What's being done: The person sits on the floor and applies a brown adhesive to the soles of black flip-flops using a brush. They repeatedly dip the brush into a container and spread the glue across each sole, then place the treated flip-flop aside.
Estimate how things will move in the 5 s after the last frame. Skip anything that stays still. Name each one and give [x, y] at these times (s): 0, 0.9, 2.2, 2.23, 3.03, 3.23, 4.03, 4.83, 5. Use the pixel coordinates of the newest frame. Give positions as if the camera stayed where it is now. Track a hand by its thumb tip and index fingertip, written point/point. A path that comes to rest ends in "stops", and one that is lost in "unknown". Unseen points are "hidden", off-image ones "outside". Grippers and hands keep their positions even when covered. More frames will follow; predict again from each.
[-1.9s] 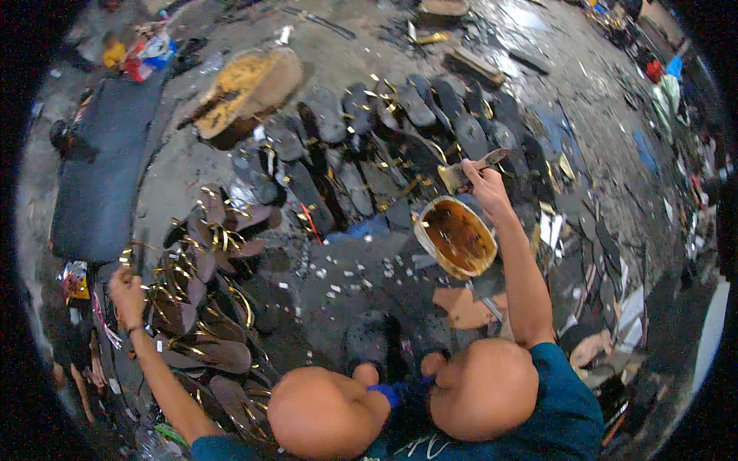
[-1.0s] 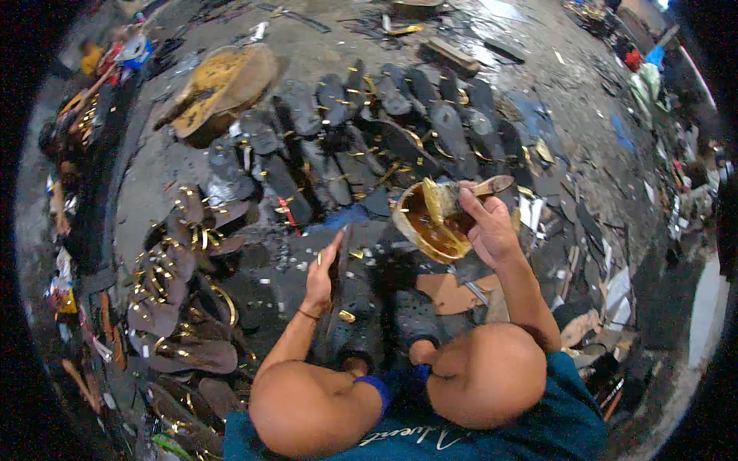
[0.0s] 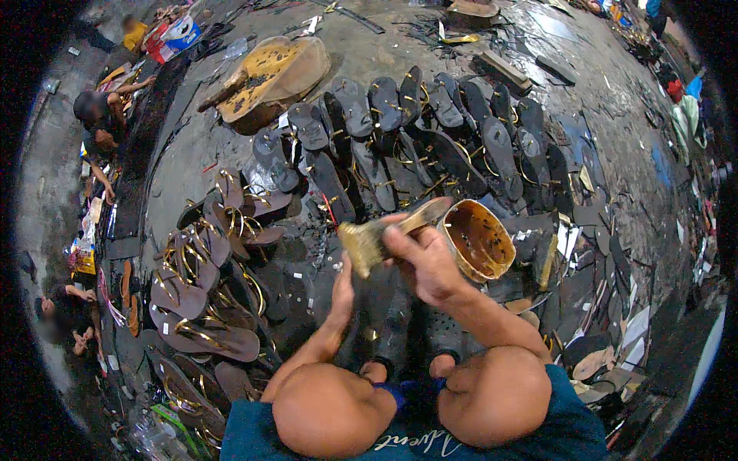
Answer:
wooden glue brush: [392, 228] [398, 204] [448, 258] [436, 259] [504, 275] [516, 279] [429, 213] [398, 232] [447, 203]
black flip-flop with gold straps: [378, 294] [338, 206] [344, 185] [319, 188] [349, 170] stops
black flip-flop with gold straps: hidden hidden hidden hidden [160, 317] [215, 263] [380, 266] [361, 251] [351, 306]
left hand: [342, 252]/[375, 250] [315, 201]/[364, 199] [315, 205]/[329, 198] [307, 204]/[319, 197] [156, 291]/[148, 296] [214, 300]/[210, 278] [352, 235]/[375, 229] [325, 232]/[352, 225] [322, 274]/[353, 265]
right hand: [410, 212]/[401, 207] [382, 222]/[388, 211] [427, 265]/[432, 258] [421, 268]/[426, 261] [500, 270]/[514, 257] [514, 272]/[527, 262] [401, 232]/[408, 216] [385, 240]/[384, 228] [427, 211]/[423, 200]

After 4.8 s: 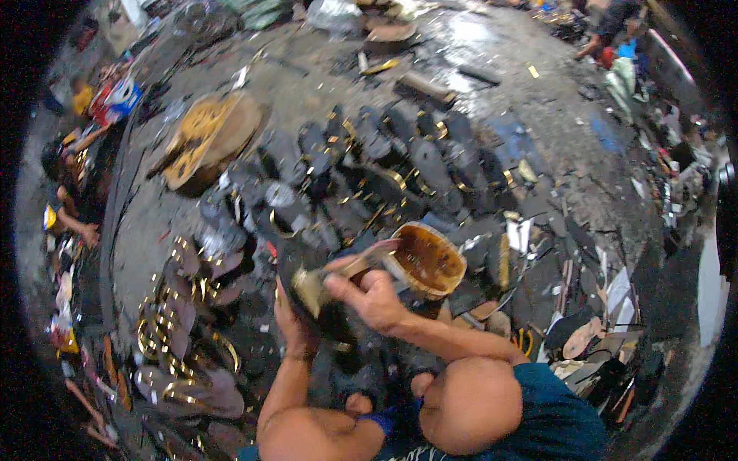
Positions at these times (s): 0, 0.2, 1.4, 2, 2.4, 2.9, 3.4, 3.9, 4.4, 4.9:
wooden glue brush: [343, 271] [382, 234] [349, 232] [364, 243] [406, 254] [464, 222] [478, 278] [470, 278] [356, 244] [348, 283]
black flip-flop with gold straps: [314, 294] [319, 348] [270, 246] [260, 265] [309, 205] [325, 205] stops
black flip-flop with gold straps: hidden hidden hidden hidden hidden [154, 347] [149, 302] [330, 318] [327, 304] [322, 299]
left hand: [277, 282]/[302, 271] [284, 322]/[312, 308] [246, 261]/[296, 239] [249, 273]/[290, 265] [298, 219]/[321, 211] [194, 313]/[185, 307] [151, 313]/[147, 300] [366, 330]/[348, 301] [295, 283]/[317, 271] [296, 284]/[312, 269]
right hand: [332, 281]/[329, 270] [364, 247]/[360, 237] [324, 247]/[331, 233] [346, 254]/[349, 243] [397, 261]/[397, 253] [450, 231]/[457, 224] [477, 276]/[483, 266] [466, 282]/[461, 270] [338, 260]/[340, 243] [336, 289]/[336, 276]

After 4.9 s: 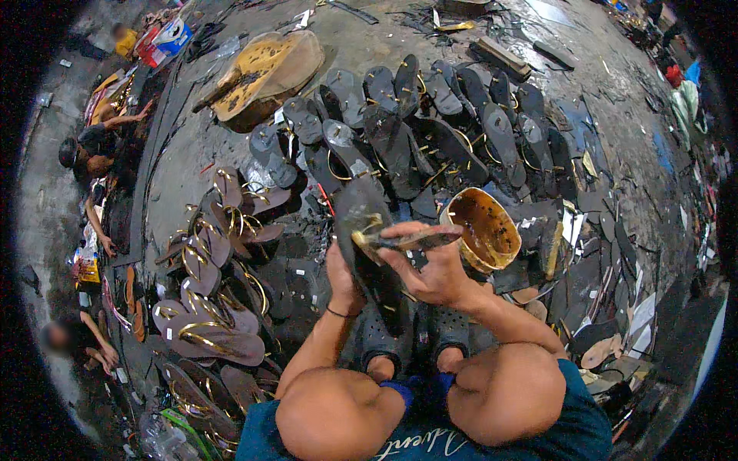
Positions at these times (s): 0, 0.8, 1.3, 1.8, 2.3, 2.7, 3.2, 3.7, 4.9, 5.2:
wooden glue brush: [406, 239] [394, 225] [388, 238] [405, 218] [444, 226] [509, 202] [501, 238] [413, 192] [400, 219] [390, 227]
black flip-flop with gold straps: [371, 251] [336, 212] [329, 205] [342, 209] [304, 195] stops
black flip-flop with gold straps: hidden hidden hidden hidden [207, 263] [197, 267] [369, 281] [379, 253] [344, 219] [350, 195]
left hand: [346, 232]/[364, 218] [298, 212]/[342, 200] [299, 203]/[340, 197] [319, 209]/[342, 200] [283, 210]/[289, 210] [190, 255]/[193, 255] [391, 302]/[385, 278] [345, 218]/[368, 210] [316, 220]/[354, 216] [321, 201]/[363, 197]
right hand: [392, 243]/[394, 229] [378, 236]/[382, 227] [373, 252]/[377, 240] [393, 223]/[396, 219] [435, 229]/[435, 221] [496, 206]/[505, 203] [502, 230]/[493, 231] [391, 207]/[398, 191] [392, 222]/[390, 216] [374, 242]/[374, 232]

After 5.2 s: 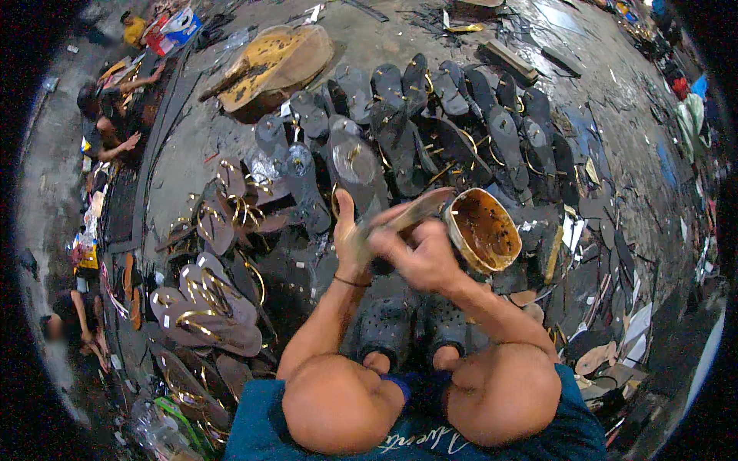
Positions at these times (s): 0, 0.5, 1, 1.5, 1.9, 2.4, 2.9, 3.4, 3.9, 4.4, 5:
wooden glue brush: [398, 221] [410, 205] [506, 195] [513, 191] [525, 241] [518, 217] [439, 194] [448, 188] [438, 203] [447, 190] [402, 218]
black flip-flop with gold straps: [360, 188] [354, 193] [463, 134] [491, 142] stops
black flip-flop with gold straps: hidden hidden [223, 220] [215, 220] [212, 207] [369, 262] [393, 246] [395, 236] [369, 301] [357, 196] [353, 186]
left hand: [329, 192]/[372, 191] [327, 199]/[371, 197] [280, 200]/[284, 192] [208, 210]/[202, 214] [209, 232]/[205, 212] [393, 274]/[384, 244] [366, 213]/[389, 207] [363, 215]/[376, 204] [345, 278]/[379, 282] [330, 188]/[376, 184] [321, 195]/[358, 200]
right hand: [381, 236]/[381, 225] [396, 217]/[400, 208] [493, 189]/[493, 183] [503, 192]/[505, 190] [518, 241]/[529, 242] [524, 211]/[510, 211] [423, 204]/[426, 198] [425, 192]/[426, 183] [443, 197]/[433, 201] [426, 195]/[430, 187] [385, 225]/[384, 214]

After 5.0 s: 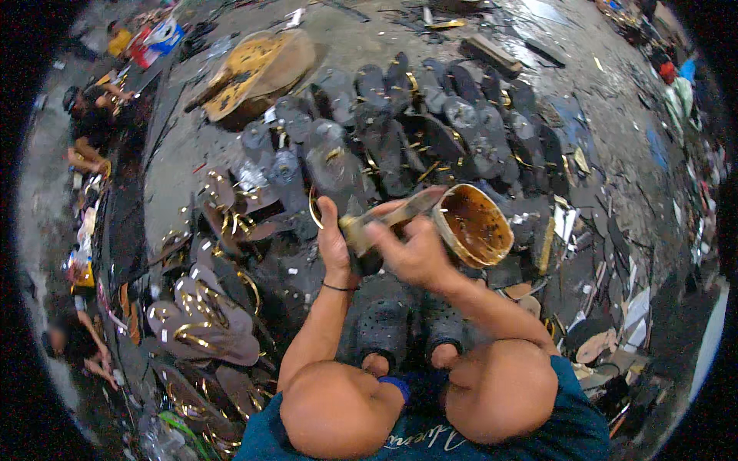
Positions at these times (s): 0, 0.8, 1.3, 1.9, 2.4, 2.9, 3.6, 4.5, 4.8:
wooden glue brush: [392, 219] [554, 181] [479, 210] [475, 221] [420, 193] [440, 197] [433, 193] [432, 194] [429, 227]
black flip-flop with gold straps: [341, 190] [526, 147] stops
black flip-flop with gold straps: hidden [233, 219] [368, 271] [388, 292] [390, 255] [362, 292] [336, 203] [333, 196] [330, 198]
left hand: [311, 201]/[349, 204] [243, 232]/[207, 215] [348, 289]/[343, 272] [378, 238]/[387, 230] [349, 224]/[373, 219] [330, 248]/[379, 247] [315, 200]/[352, 191] [328, 202]/[340, 196] [298, 200]/[338, 188]
right hand: [375, 227]/[374, 217] [542, 179]/[542, 189] [479, 213]/[486, 205] [457, 232]/[464, 212] [397, 215]/[401, 201] [434, 197]/[422, 193] [413, 199]/[418, 192] [414, 198]/[415, 195] [413, 227]/[412, 235]

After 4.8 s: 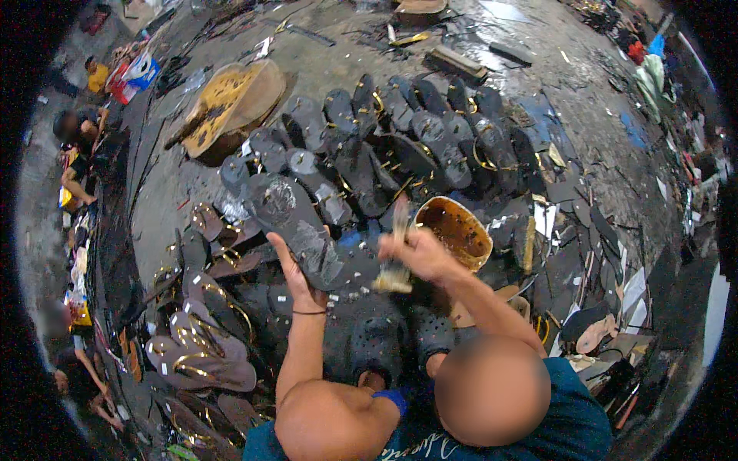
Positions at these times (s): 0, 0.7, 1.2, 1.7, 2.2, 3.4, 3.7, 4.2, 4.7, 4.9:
wooden glue brush: [397, 244] [486, 110] [472, 230] [497, 261] [377, 233] [483, 261] [371, 223] [385, 251] [403, 212] [382, 217]
black flip-flop with gold straps: [295, 228] [463, 86] [454, 97] stops
black flip-flop with gold straps: [208, 221] [208, 221] [208, 221] [204, 231] [305, 200] [346, 278] [353, 281] [354, 274] [336, 330] [301, 255]
left hand: [265, 234]/[303, 218] [321, 268]/[327, 260] [278, 258]/[272, 252] [224, 230]/[207, 226] [308, 265]/[300, 237] [373, 274]/[356, 253] [325, 250]/[345, 234] [313, 256]/[339, 244] [310, 304]/[352, 303] [275, 261]/[318, 249]
right hand: [380, 247]/[381, 255] [478, 98]/[479, 114] [467, 231]/[469, 226] [497, 260]/[498, 255] [353, 238]/[352, 227] [476, 268]/[478, 260] [361, 236]/[366, 222] [367, 256]/[370, 244] [412, 202]/[401, 206] [375, 215]/[371, 213]

